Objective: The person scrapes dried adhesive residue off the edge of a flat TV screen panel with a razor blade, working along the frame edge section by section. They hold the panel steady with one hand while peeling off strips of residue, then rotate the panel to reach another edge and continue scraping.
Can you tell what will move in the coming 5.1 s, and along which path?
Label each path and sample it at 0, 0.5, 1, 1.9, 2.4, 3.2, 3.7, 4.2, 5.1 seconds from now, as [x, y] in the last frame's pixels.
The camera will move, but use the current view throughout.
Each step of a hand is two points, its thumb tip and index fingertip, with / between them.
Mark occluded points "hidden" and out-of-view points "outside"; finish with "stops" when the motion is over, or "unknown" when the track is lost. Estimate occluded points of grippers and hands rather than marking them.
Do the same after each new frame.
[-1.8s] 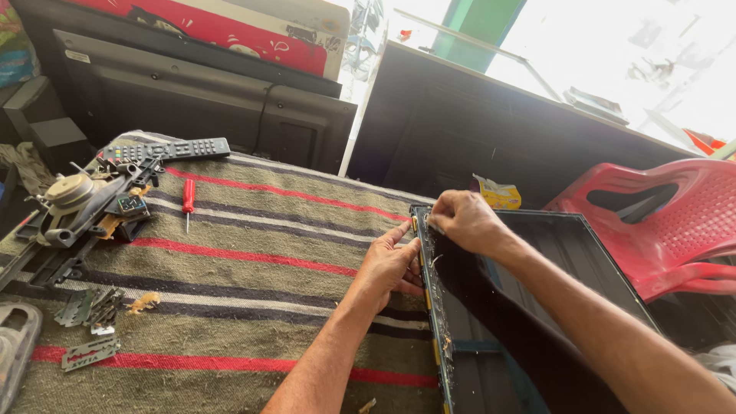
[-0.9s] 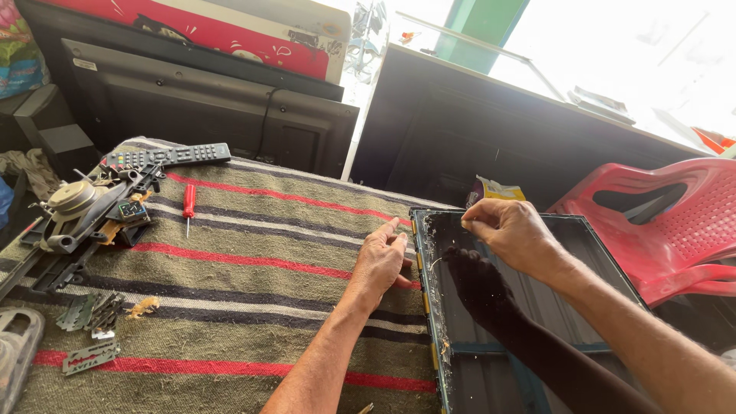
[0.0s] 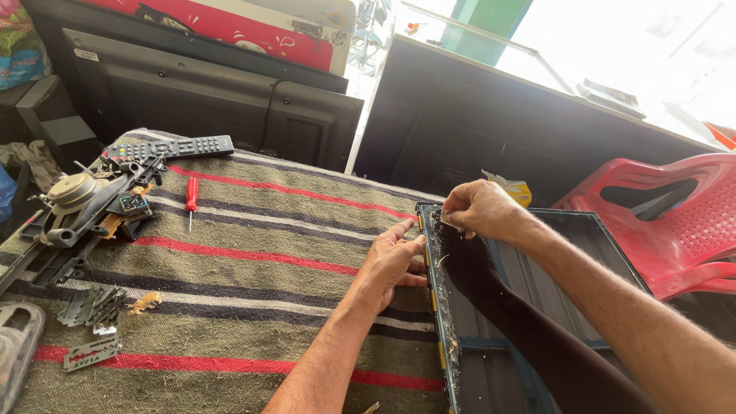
small razor blade: [446, 222] [442, 231] [444, 227] [440, 241] [468, 227] [438, 238] [439, 251] [438, 239] [440, 238]
right hand: [444, 217]/[447, 217] [445, 227]/[444, 227] [447, 221]/[448, 218] [441, 237]/[441, 234] [462, 223]/[468, 225] [439, 237]/[444, 234] [442, 250]/[449, 249] [440, 239]/[446, 235] [439, 232]/[445, 231]

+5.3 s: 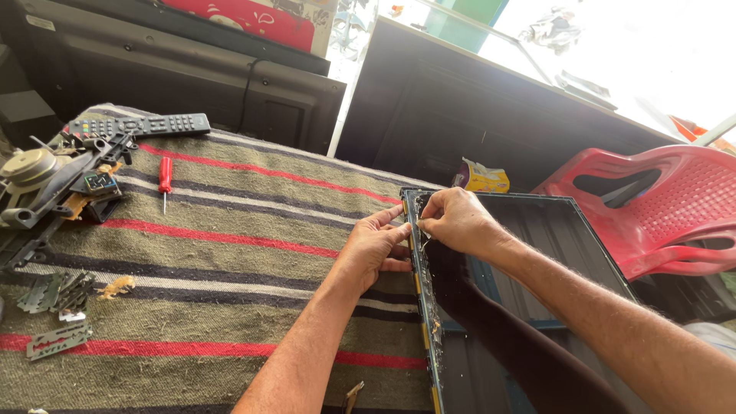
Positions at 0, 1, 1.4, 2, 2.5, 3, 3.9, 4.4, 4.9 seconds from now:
small razor blade: [424, 229] [437, 217] [426, 207] [427, 224] [427, 204] [427, 215] [439, 232] [427, 207] [427, 230]
right hand: [420, 223]/[427, 221] [431, 209]/[436, 214] [426, 201]/[429, 199] [427, 219]/[432, 218] [426, 198]/[431, 198] [425, 208]/[431, 209] [440, 227]/[443, 227] [426, 203]/[432, 201] [425, 223]/[431, 223]

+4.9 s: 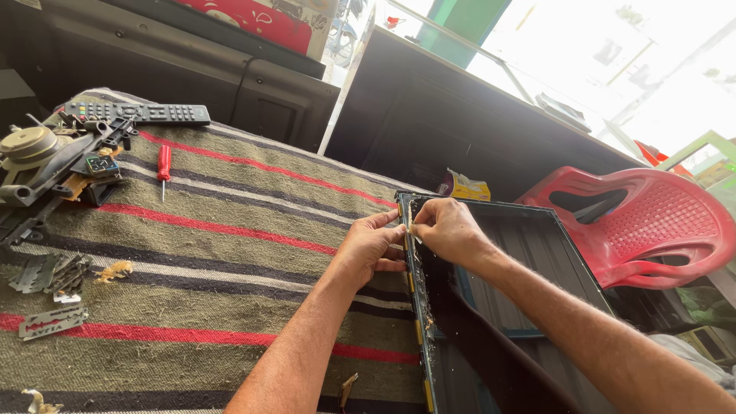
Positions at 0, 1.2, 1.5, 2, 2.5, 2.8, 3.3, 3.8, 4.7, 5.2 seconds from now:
small razor blade: [415, 235] [425, 284] [434, 291] [423, 213] [419, 227] [410, 227] [397, 226] [394, 226] stops
left hand: [405, 225]/[402, 211] [400, 224]/[403, 210] [401, 223]/[404, 210] [401, 219]/[406, 214] [403, 220]/[378, 213] [388, 212]/[369, 209] [363, 214]/[361, 212] [342, 195]/[329, 206] [362, 211]/[360, 205] [359, 209]/[353, 212]
right hand: [413, 227]/[418, 228] [421, 278]/[428, 281] [431, 280]/[435, 281] [421, 205]/[424, 211] [419, 213]/[421, 218] [409, 212]/[410, 218] [399, 214]/[397, 218] [395, 213]/[396, 218] stops

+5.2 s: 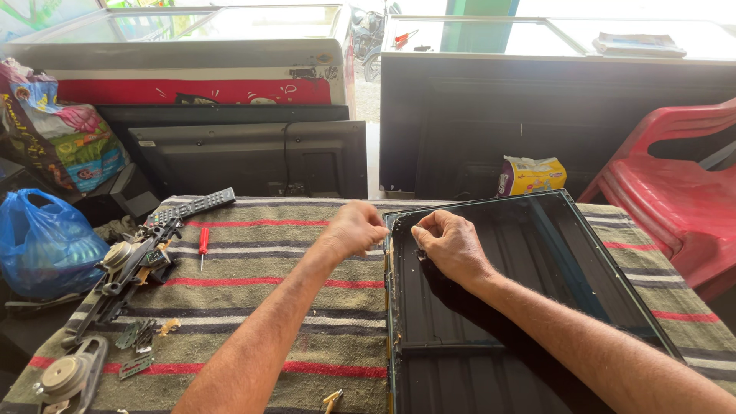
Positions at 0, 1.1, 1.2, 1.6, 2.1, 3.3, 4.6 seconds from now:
curled whitish adhesive scrap: hidden [395, 245] [395, 244] [329, 251] stops
left hand: [386, 230]/[382, 234] [385, 241]/[387, 244] [382, 241]/[385, 245] [324, 236]/[330, 247] [363, 259]/[353, 257] [389, 252]/[390, 253] [383, 251]/[391, 256]

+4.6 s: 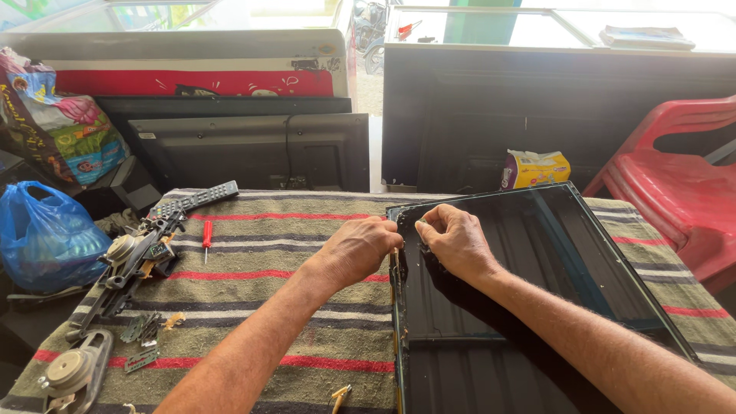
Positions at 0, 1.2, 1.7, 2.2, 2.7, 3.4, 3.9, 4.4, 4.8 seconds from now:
small razor blade: [421, 235] [429, 237] [425, 231] [434, 238] [436, 255] [455, 306] [445, 249] [445, 271] [449, 288]
small beige adhesive wad: [396, 248] hidden [233, 297] stops
left hand: [387, 245]/[396, 250] [286, 245]/[284, 251] [405, 233]/[408, 237] [421, 232]/[423, 238] [423, 234]/[424, 237] [421, 234]/[423, 236] [426, 226]/[425, 234] stops
right hand: [418, 224]/[424, 227] [422, 231]/[429, 232] [425, 225]/[433, 228] [433, 234]/[441, 233] [435, 251]/[444, 252] [452, 302]/[466, 304] [441, 242]/[450, 242] [438, 263]/[450, 267] [444, 281]/[456, 286]

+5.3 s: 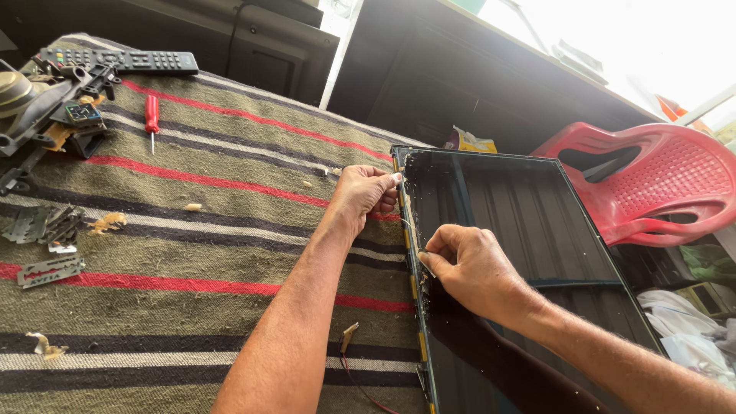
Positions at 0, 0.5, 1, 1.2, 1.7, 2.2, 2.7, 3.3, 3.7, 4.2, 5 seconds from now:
small razor blade: [425, 263] [432, 293] [433, 223] [419, 196] [409, 205] [409, 203] [410, 210] [416, 229] [419, 244] [425, 264] [430, 290]
left hand: [397, 174]/[395, 180] [396, 173]/[394, 180] [399, 173]/[396, 182] [397, 173]/[393, 180] [399, 173]/[395, 180] [405, 191]/[408, 189] [403, 207]/[411, 199] stops
right hand: [421, 254]/[428, 264] [426, 282]/[435, 289] [432, 215]/[438, 218] [416, 188]/[424, 190] [410, 199]/[417, 201] [411, 197]/[417, 202] [412, 206]/[418, 212] [414, 223]/[419, 230] [416, 235]/[422, 243] [421, 256]/[428, 263] [427, 281]/[433, 289]

